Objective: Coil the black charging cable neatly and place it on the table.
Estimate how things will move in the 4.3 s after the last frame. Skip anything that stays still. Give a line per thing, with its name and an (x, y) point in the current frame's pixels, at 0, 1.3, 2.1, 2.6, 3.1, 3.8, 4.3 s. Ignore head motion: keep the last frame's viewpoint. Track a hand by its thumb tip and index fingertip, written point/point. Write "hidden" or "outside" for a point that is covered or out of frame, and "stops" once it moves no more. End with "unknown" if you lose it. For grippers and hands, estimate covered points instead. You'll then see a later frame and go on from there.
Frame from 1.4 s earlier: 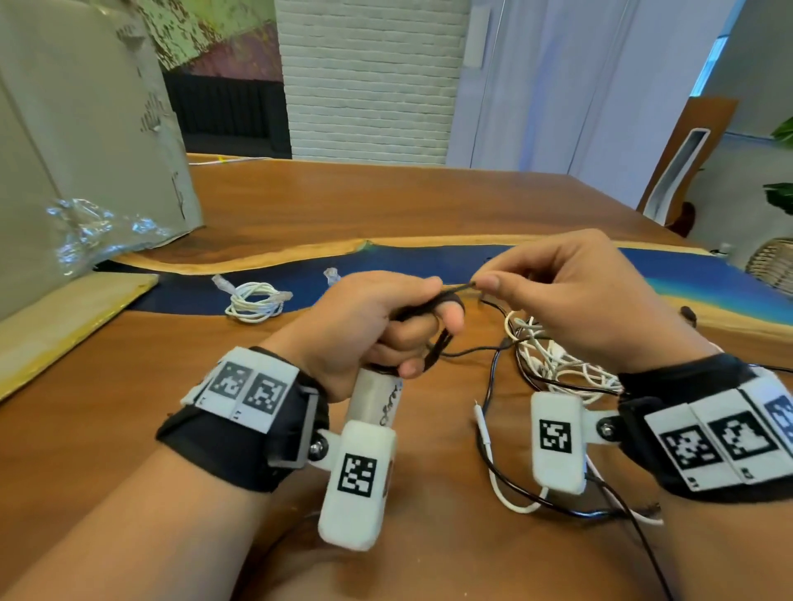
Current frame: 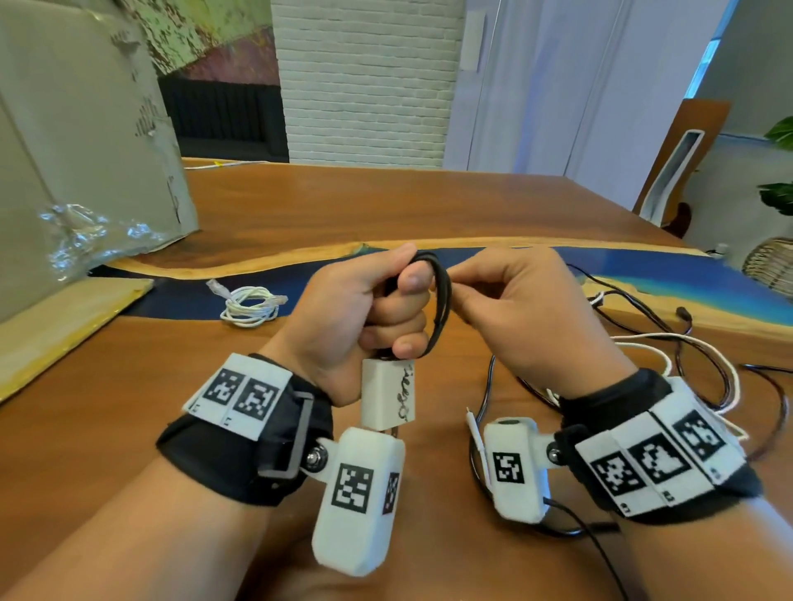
black charging cable with white plug: (428, 310) (405, 286) (420, 283) (420, 266) (418, 263) (403, 259) (398, 255)
left hand: (416, 245)/(407, 288) (386, 239)/(402, 278) (388, 224)/(410, 260) (382, 219)/(401, 264) (384, 219)/(403, 264) (360, 210)/(384, 250) (359, 207)/(378, 254)
right hand: (444, 284)/(429, 286) (455, 271)/(457, 255) (431, 293)/(409, 292) (421, 284)/(404, 295) (413, 287)/(419, 284) (438, 270)/(441, 250) (452, 260)/(445, 243)

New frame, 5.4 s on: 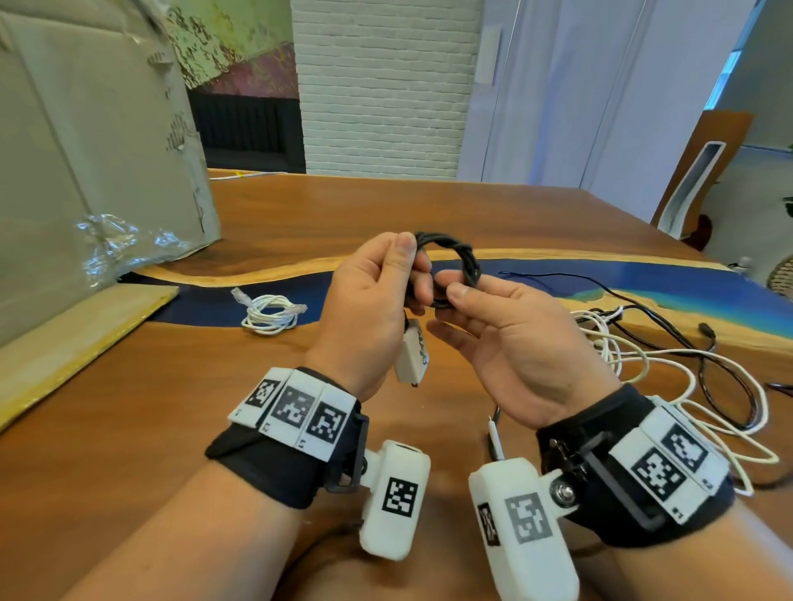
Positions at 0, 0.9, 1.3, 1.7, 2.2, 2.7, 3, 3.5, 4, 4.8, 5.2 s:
black charging cable with white plug: (442, 273) (426, 296) (417, 282) (430, 278) (433, 286) (428, 282) (426, 288) (423, 286) (419, 278) (418, 317) (406, 319)
left hand: (401, 236)/(428, 271) (409, 248)/(430, 273) (401, 239)/(419, 269) (398, 240)/(418, 270) (406, 251)/(421, 277) (411, 256)/(419, 261) (409, 262)/(419, 274) (399, 259)/(412, 256) (405, 262)/(408, 244) (411, 282)/(428, 261) (408, 304)/(425, 277)
right hand: (454, 292)/(437, 278) (448, 321)/(440, 235) (436, 311)/(454, 257) (445, 304)/(455, 273) (446, 314)/(468, 291) (439, 304)/(470, 290) (435, 314)/(467, 300) (446, 290)/(458, 272) (408, 333)/(424, 278) (437, 318)/(439, 303) (430, 330)/(430, 308)

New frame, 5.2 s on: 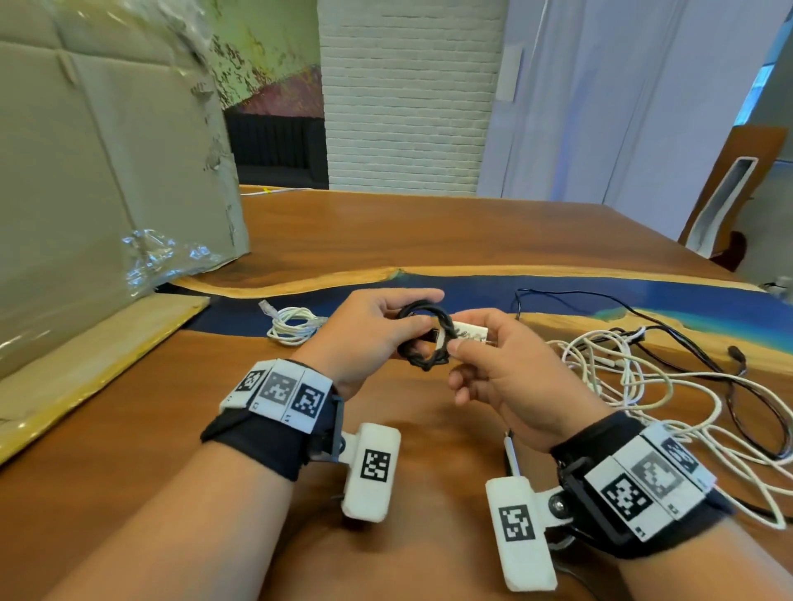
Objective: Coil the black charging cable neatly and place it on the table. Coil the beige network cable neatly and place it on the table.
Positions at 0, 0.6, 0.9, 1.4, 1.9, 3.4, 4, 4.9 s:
black charging cable with white plug: (425, 336) (306, 368) (325, 374) (341, 370) (341, 370) (341, 370) (341, 370) hidden
beige cable: hidden hidden hidden hidden (594, 383) (644, 374) (782, 217) (526, 255)
long thin black cable: (682, 340) (682, 340) (682, 340) (682, 340) (682, 340) (648, 456) (627, 454) (561, 438)
left hand: (427, 320)/(444, 294) (330, 321)/(328, 334) (343, 336)/(323, 354) (358, 315)/(335, 335) (483, 341)/(480, 367) (593, 324)/(612, 338) (600, 371)/(576, 354) (443, 199)/(461, 232)
right hand: (448, 346)/(449, 325) (450, 337)/(449, 313) (459, 329)/(457, 308) (475, 308)/(465, 303) (602, 388)/(602, 382) (694, 410)/(668, 357) outside (653, 365)/(646, 360)

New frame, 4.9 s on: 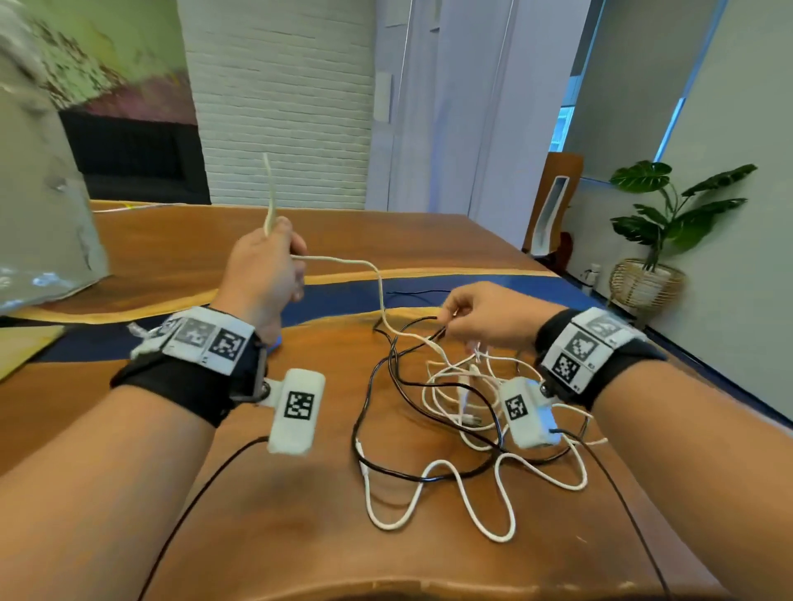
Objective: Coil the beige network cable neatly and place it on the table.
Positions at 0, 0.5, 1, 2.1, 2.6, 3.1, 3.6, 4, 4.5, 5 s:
beige cable: (353, 263) (336, 224) (343, 231) (322, 277) (354, 307) (351, 314) (318, 295) (314, 314) (323, 299) (266, 332)
left hand: (285, 223)/(300, 248) (288, 235)/(315, 248) (305, 222)/(335, 219) (278, 288)/(297, 298) (307, 333)/(301, 355) (278, 272)/(287, 315) (248, 247)/(281, 255) (285, 264)/(314, 282) (225, 262)/(252, 257) (198, 259)/(227, 246)
right hand: (446, 332)/(443, 330) (428, 286)/(435, 301) (403, 345)/(379, 316) (463, 308)/(444, 296) (350, 268)/(334, 266) (385, 276)/(355, 261) (378, 285)/(365, 313) (323, 332)/(304, 297) (363, 298)/(341, 298) (295, 364)/(285, 379)

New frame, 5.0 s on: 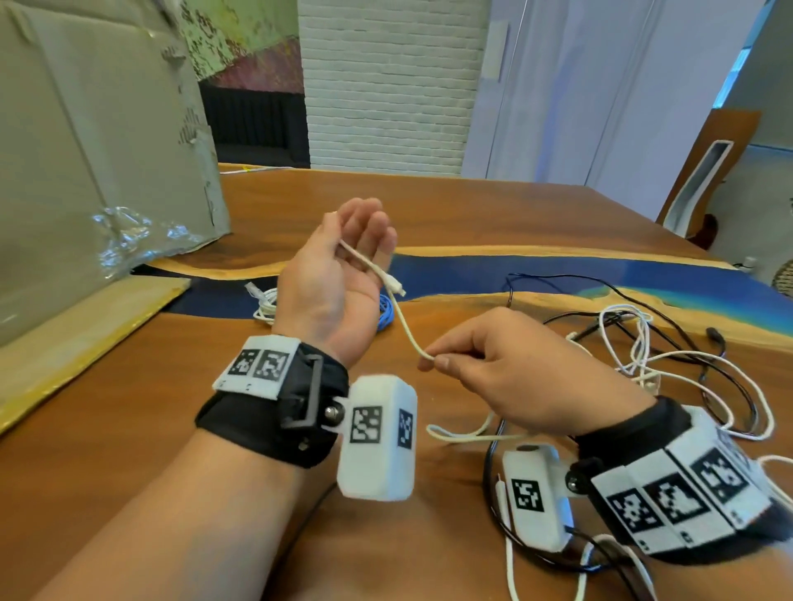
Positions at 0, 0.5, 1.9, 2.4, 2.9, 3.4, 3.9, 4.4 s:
beige cable: (399, 310) (491, 302) (451, 318) (466, 307) (416, 293) (461, 322) (445, 270) (425, 296)
left hand: (329, 214)/(362, 200) (455, 289)/(473, 347) (452, 295)/(483, 341) (456, 264)/(468, 277) (410, 255)/(428, 257) (470, 288)/(476, 342) (414, 237)/(459, 223) (427, 281)/(450, 292)
right hand: (432, 353)/(418, 371) (514, 278)/(501, 270) (484, 292)/(504, 313) (494, 276)/(470, 275) (422, 379)/(448, 416) (486, 294)/(504, 316) (477, 310)/(448, 309) (447, 335)/(463, 375)

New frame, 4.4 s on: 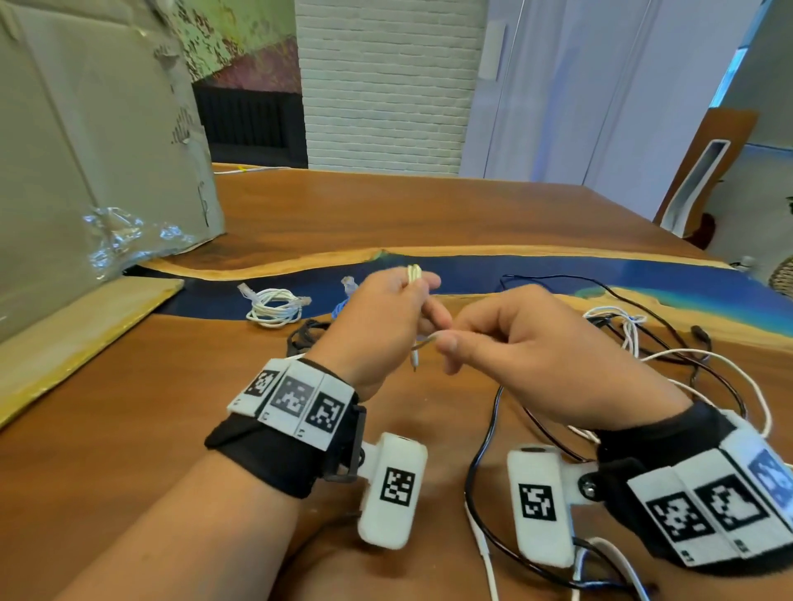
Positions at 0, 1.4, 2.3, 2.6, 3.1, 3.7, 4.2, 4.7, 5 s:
beige cable: (416, 297) (444, 336) (460, 309) (442, 290) (453, 293) (443, 292) (442, 304) (459, 315) (437, 318)
left hand: (419, 281)/(443, 292) (449, 296)/(448, 332) (450, 256)/(438, 287) (435, 241)/(431, 275) (450, 260)/(441, 286) (440, 251)/(431, 281) (437, 260)/(452, 274) (458, 271)/(463, 308) (447, 270)/(451, 309)
right hand: (438, 337)/(453, 377) (472, 299)/(463, 340) (470, 293)/(461, 290) (446, 304)/(432, 297) (426, 328)/(446, 335) (452, 296)/(479, 263) (472, 297)/(469, 278) (502, 272)/(510, 251) (489, 277)/(473, 280)

